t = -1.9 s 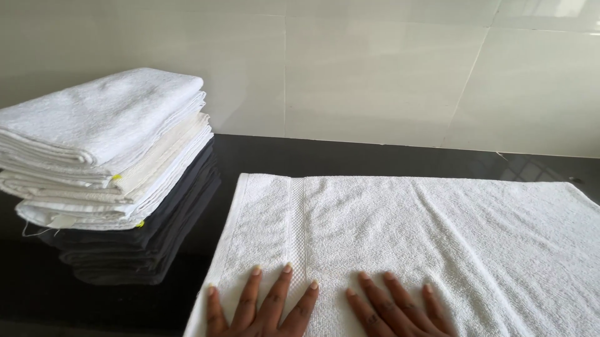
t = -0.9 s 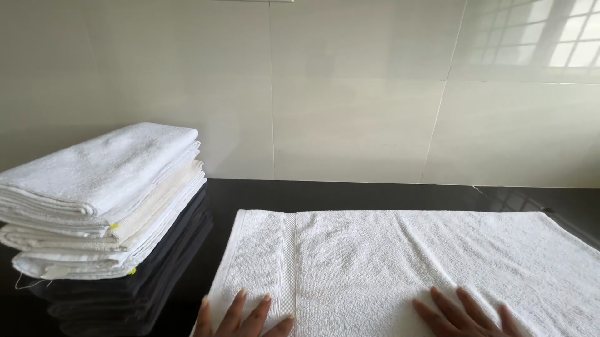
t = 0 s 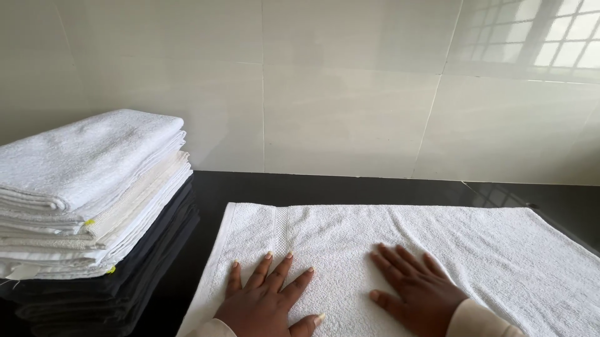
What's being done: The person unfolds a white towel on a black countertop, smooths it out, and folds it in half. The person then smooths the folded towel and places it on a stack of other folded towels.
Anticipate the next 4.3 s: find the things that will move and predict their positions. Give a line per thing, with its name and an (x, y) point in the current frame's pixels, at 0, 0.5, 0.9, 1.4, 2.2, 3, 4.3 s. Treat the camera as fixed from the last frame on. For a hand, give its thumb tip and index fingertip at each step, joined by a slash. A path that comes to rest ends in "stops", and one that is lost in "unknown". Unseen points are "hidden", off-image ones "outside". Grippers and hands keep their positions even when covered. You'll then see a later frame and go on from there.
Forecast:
white towel with woven border: (394, 275) (399, 271) (397, 268) (400, 271) (402, 274) (401, 287) (397, 285)
left hand: (316, 318)/(310, 270) (328, 290)/(306, 225) (304, 262)/(301, 237) (312, 261)/(301, 234) (313, 259)/(301, 231) (302, 244)/(280, 217) (296, 246)/(267, 219)
right hand: (364, 287)/(366, 237) (385, 282)/(394, 244) (316, 271)/(314, 237) (326, 261)/(326, 230) (351, 250)/(353, 222) (356, 248)/(362, 219) (367, 241)/(377, 218)

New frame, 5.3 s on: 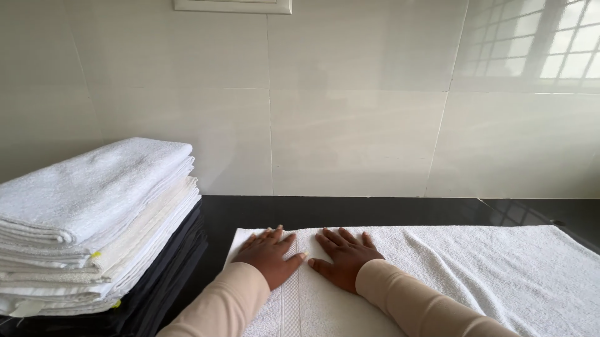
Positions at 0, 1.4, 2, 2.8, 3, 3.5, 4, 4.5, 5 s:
white towel with woven border: (408, 288) (391, 276) (390, 277) (395, 272) (404, 269) (404, 273) (399, 278) (396, 273) (392, 269)
left hand: (302, 253)/(293, 234) (350, 273)/(352, 245) unknown
right hand: (312, 261)/(319, 235) (357, 274)/(361, 245) (422, 264)/(424, 237) (451, 264)/(454, 242) (425, 255)/(422, 232) (415, 249)/(413, 225) (457, 228)/(457, 214) (493, 214)/(492, 206) (502, 234)/(489, 219)

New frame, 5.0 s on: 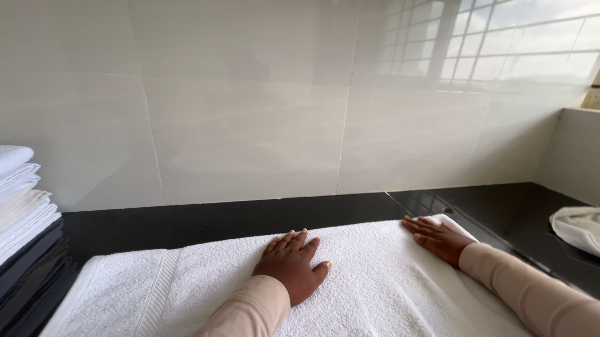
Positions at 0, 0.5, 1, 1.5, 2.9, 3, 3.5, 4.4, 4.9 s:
white towel with woven border: (314, 288) (317, 290) (314, 300) (314, 292) (309, 309) (303, 308) (308, 310) (316, 311) (308, 308)
left hand: (328, 262)/(315, 240) (329, 262)/(317, 241) (368, 279)/(361, 256) unknown
right hand: (415, 236)/(404, 221) (441, 231)/(443, 214) (400, 277)/(395, 242) (430, 267)/(428, 239) outside/(403, 309) outside/(413, 308) outside/(454, 312) outside/(468, 324) outside/(522, 297)

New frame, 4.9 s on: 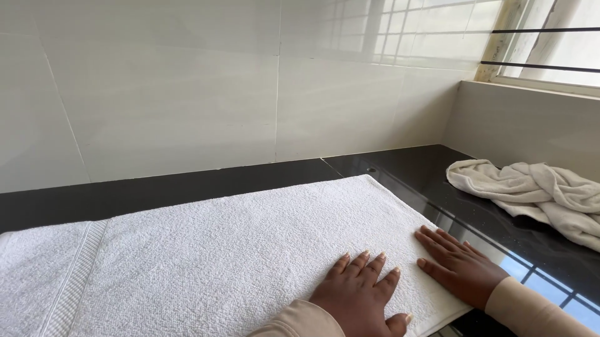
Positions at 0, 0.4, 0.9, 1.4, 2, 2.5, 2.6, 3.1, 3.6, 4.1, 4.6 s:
white towel with woven border: (242, 265) (239, 263) (244, 259) (250, 253) (255, 255) (263, 256) (264, 253) (263, 251) (246, 254) (247, 249) (253, 249)
left hand: (402, 313)/(392, 271) (397, 307)/(392, 270) (382, 288)/(376, 256) (376, 284)/(379, 255) (379, 277)/(352, 234) (379, 280)/(351, 239) (382, 281)/(354, 239) (372, 216)/(359, 189) (357, 216)/(341, 196) (339, 207)/(322, 185) (338, 208)/(321, 188)
right hand: (423, 264)/(418, 233) (427, 262)/(430, 236) (381, 251)/(374, 220) (406, 224)/(408, 208) (361, 230)/(360, 204) (375, 220)/(378, 198) (375, 219)/(379, 198) (378, 219)/(382, 198) (374, 211)/(380, 191) (339, 209)/(330, 192) (352, 193)/(357, 177)

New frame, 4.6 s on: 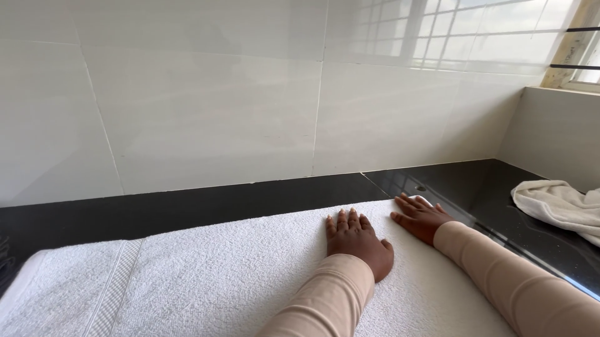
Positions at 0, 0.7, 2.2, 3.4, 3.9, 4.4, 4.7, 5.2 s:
white towel with woven border: (279, 276) (273, 285) (276, 285) (276, 308) (282, 310) (275, 315) (275, 303) (274, 306)
left hand: (380, 239)/(359, 213) (371, 225)/(358, 194) (380, 227)/(360, 207) outside/(415, 278) outside/(419, 284) outside/(419, 287) outside/(418, 284) outside/(417, 283)
right hand: (391, 217)/(396, 198) (371, 245)/(362, 214) (413, 243)/(407, 219) (441, 311)/(419, 268) (452, 304)/(437, 266) unknown

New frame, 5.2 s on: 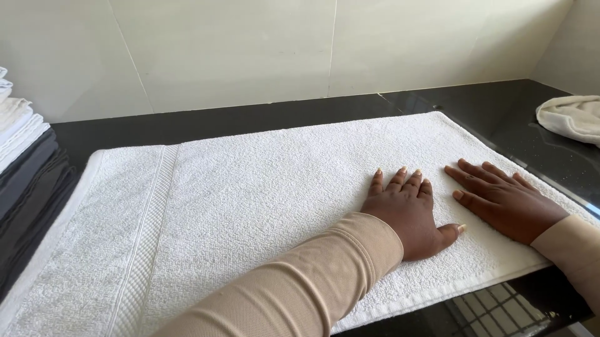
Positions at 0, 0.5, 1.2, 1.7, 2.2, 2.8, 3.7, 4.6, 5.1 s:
white towel with woven border: (300, 201) (302, 199) (298, 204) (302, 202) (302, 202) (297, 197) (316, 202) (309, 200) (307, 199)
left hand: (458, 228)/(427, 179) (458, 226)/(427, 179) (462, 229)/(426, 180) (459, 229)/(427, 178) (465, 225)/(431, 177) (466, 224)/(432, 177) outside/(456, 293) (328, 256)/(326, 229) (325, 260)/(328, 231)
right hand: (456, 198)/(449, 168) (480, 199)/(477, 170) (458, 226)/(445, 190) (516, 194)/(505, 164) (541, 199)/(534, 169) (484, 218)/(471, 180) (521, 212)/(509, 174) (347, 255)/(347, 201) (381, 260)/(386, 201)

